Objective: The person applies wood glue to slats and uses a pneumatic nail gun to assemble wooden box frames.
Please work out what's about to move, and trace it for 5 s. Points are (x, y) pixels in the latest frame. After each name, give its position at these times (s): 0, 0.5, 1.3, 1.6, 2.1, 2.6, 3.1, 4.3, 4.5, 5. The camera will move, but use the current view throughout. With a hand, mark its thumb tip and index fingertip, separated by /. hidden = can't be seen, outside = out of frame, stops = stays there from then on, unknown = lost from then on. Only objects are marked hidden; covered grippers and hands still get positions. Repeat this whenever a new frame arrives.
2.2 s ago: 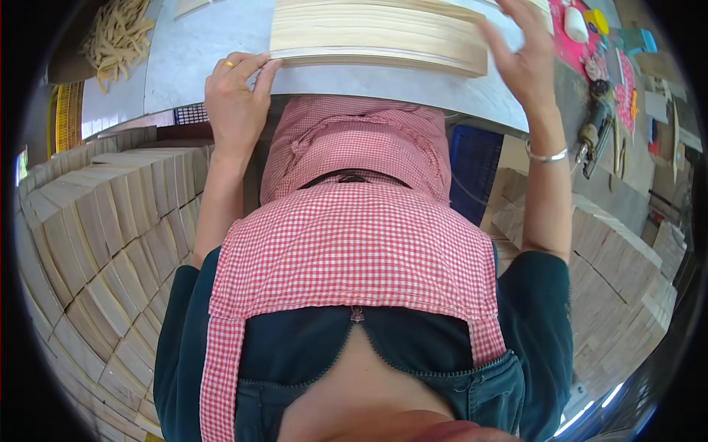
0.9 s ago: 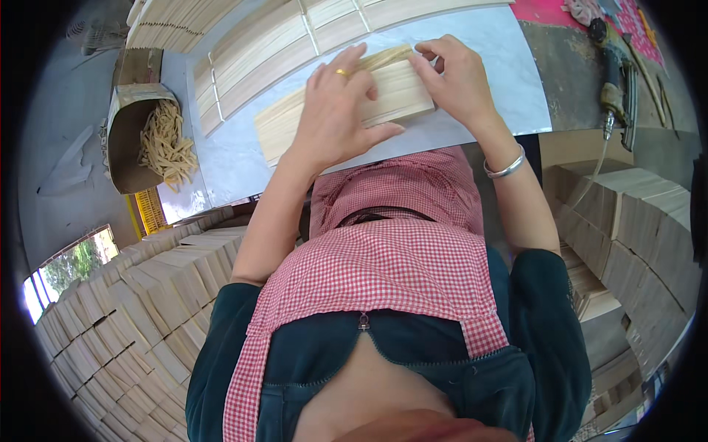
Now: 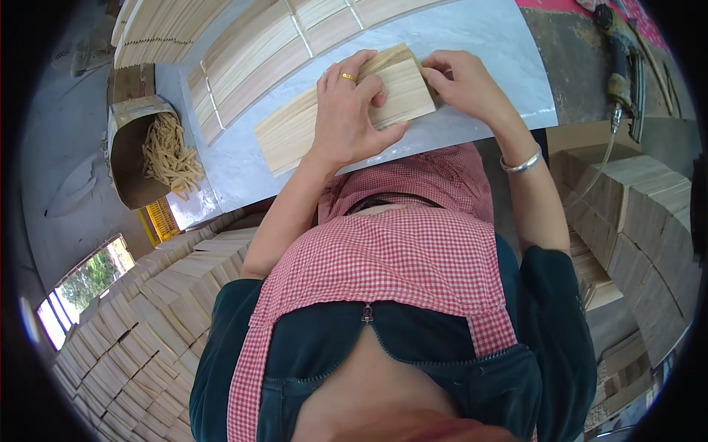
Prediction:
yellow pneumatic nail gun: (619, 61) (619, 61) (619, 61) (619, 61) (619, 61) (619, 61) (619, 61) (624, 62) (546, 121) (489, 148)
left hand: (398, 125)/(374, 109) (399, 124)/(376, 106) (403, 120)/(379, 107) (399, 119)/(376, 101) (414, 121)/(392, 99) (422, 115)/(402, 89) (425, 116)/(407, 87) (421, 102)/(402, 77) (424, 105)/(406, 74) (429, 111)/(415, 85)
right hand: (430, 68)/(428, 67) (435, 84)/(434, 81) (445, 114)/(443, 113) (448, 118)/(441, 116) (447, 119)/(445, 116) (443, 90)/(442, 87) (434, 83)/(439, 82) (615, 61)/(625, 69) (546, 127)/(560, 125) (493, 167)/(511, 166)

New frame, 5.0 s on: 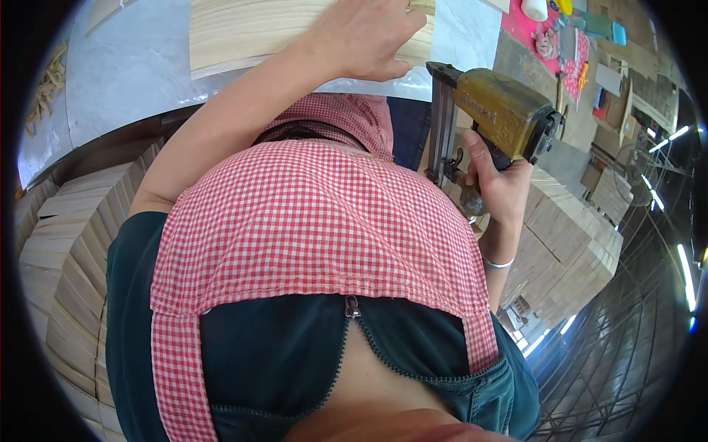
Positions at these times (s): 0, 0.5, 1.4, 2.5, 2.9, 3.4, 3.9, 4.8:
rectangular wooden box: (312, 29) (313, 28) (311, 29) (309, 25) (379, 17) (374, 16) stops
yellow pneumatic nail gun: (492, 124) (497, 110) (511, 78) (528, 88) (502, 115) (492, 105) (490, 104) (401, 93)
left hand: (404, 61)/(401, 32) (407, 58)/(406, 29) (412, 49)/(415, 12) (241, 66)/(231, 18) (335, 56)/(334, 11) (320, 54)/(321, 16) (311, 59)/(310, 17) (310, 62)/(308, 15)
right hand: (472, 134)/(478, 136) (473, 119)/(480, 118) (488, 90)/(495, 88) (511, 92)/(512, 100) (481, 123)/(487, 122) (474, 117)/(480, 115) (470, 111)/(478, 113) (385, 118)/(401, 112)

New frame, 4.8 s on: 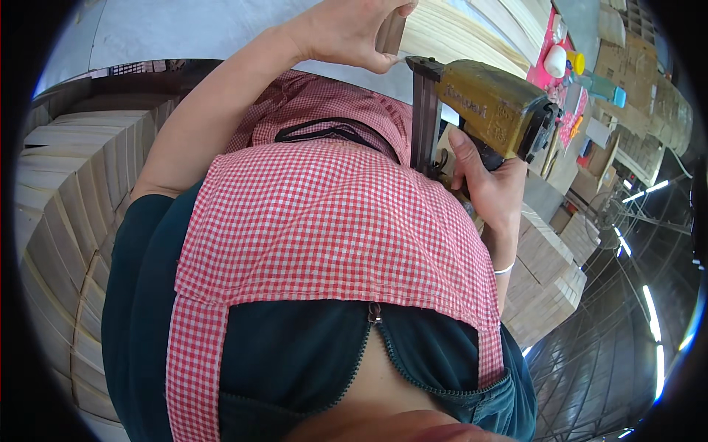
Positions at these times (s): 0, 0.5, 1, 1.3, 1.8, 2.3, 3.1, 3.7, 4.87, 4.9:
rectangular wooden box: (456, 46) (451, 34) (453, 39) (450, 31) (450, 31) (464, 44) (463, 51) (501, 56) (453, 3) (453, 3)
yellow pneumatic nail gun: (481, 119) (492, 90) (497, 83) (516, 62) (514, 48) (550, 86) (542, 86) (554, 129) (556, 169) (556, 169)
left hand: (386, 65)/(397, 23) (391, 63)/(402, 9) (392, 62)/(391, 9) (381, 35)/outside (368, 26)/(354, 3) (421, 53)/(428, 22) (439, 70)/(461, 44) (471, 67)/(481, 28) outside outside
right hand: (453, 135)/(461, 133) (465, 102)/(476, 96) (468, 96)/(478, 89) (488, 72)/(496, 74) (493, 52)/(500, 63) (540, 84)/(539, 94) (535, 85)/(535, 89) (547, 131)/(553, 129) (480, 88)/(475, 69) (478, 88)/(474, 69)

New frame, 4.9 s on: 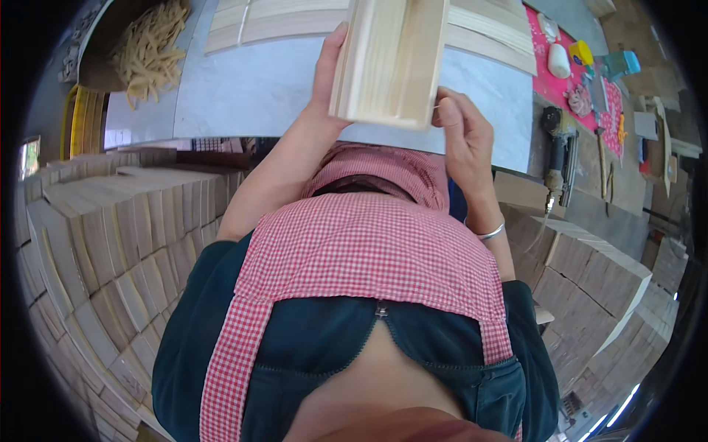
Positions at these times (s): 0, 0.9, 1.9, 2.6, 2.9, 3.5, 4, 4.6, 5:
rectangular wooden box: (393, 50) (385, 77) stops
yellow pneumatic nail gun: (560, 150) (578, 147) (576, 174) (587, 142) (581, 137) (574, 134) (575, 139) (568, 143) (566, 141)
strip of nails: hidden hidden hidden hidden hidden (595, 97) (580, 124) (543, 128) hidden
left hand: (347, 34)/(383, 38) (483, 140)/(490, 119) (505, 156)/(496, 170) (503, 161)/(508, 181) (506, 169)/(510, 182) (510, 172)/(506, 186) (506, 176)/(509, 188) (501, 193)/(497, 199) (501, 192)/(498, 198)
right hand: (442, 107)/(436, 94) (563, 151)/(565, 155) (557, 172)/(552, 171) (595, 153)/(591, 161) (595, 117)/(595, 118) (597, 112)/(597, 114) (600, 116)/(596, 114) (556, 120)/(555, 115) (544, 125)/(548, 120)

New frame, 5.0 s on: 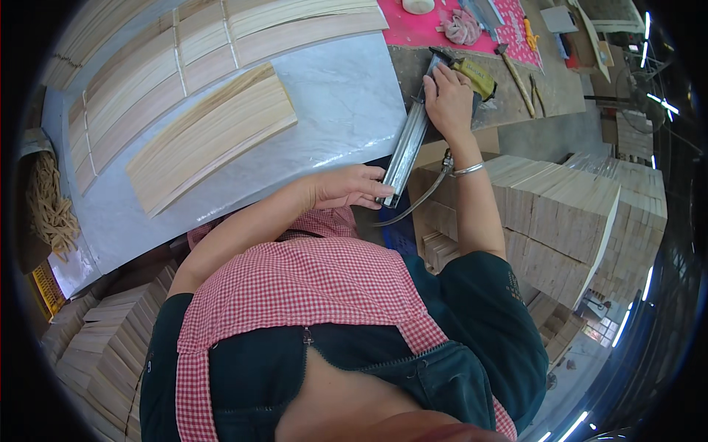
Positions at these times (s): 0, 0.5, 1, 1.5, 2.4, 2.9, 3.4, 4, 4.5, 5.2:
rectangular wooden box: (211, 137) (211, 137) (211, 137) (211, 137) (220, 134) (242, 120) (240, 122) (241, 122) (229, 84) (200, 106)
yellow pneumatic nail gun: (451, 99) (448, 96) (458, 101) (492, 80) (458, 72) (294, 61) (251, 73) (381, 25) (454, 84) (459, 93)
left hand: (392, 189)/(400, 188) (395, 205)/(395, 180) (391, 194)/(390, 171) (330, 171)/(339, 141) (199, 184)/(160, 143) (239, 144)/(199, 106) (241, 145)/(205, 105) (241, 149)/(208, 103) (188, 135)/(216, 100) (156, 158)/(218, 117)
right hand: (431, 79)/(435, 69) (455, 85)/(463, 78) (462, 104)/(460, 109) (490, 102)/(506, 93) (456, 89)/(468, 78) (303, 77)/(329, 74) (258, 93)/(285, 83) (365, 54)/(389, 44) (453, 99)/(466, 82) (263, 224)/(250, 176)

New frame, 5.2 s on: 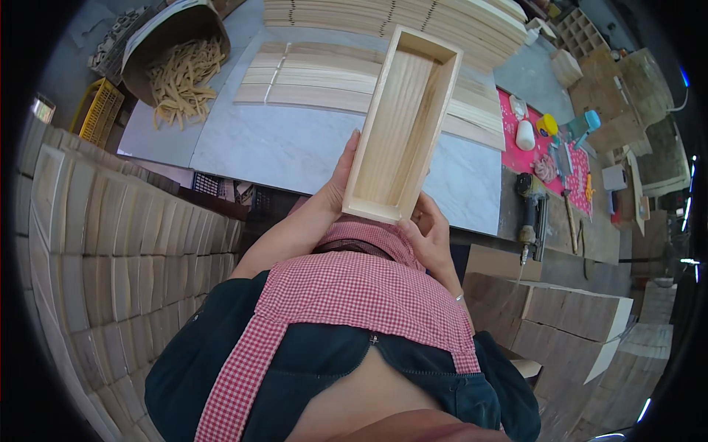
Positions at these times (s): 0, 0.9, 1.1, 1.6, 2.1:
rectangular wooden box: (403, 125) (449, 135) (451, 133) (477, 103) (496, 81)
left hand: (363, 127)/(411, 138) (404, 182)/(408, 177) (408, 175)/(410, 171) (409, 142)/(413, 135) (449, 106)/(455, 109)
right hand: (404, 218)/(410, 185) (447, 206)/(456, 185) (450, 202)/(458, 183) (449, 175)/(469, 153) (495, 133)/(520, 123)

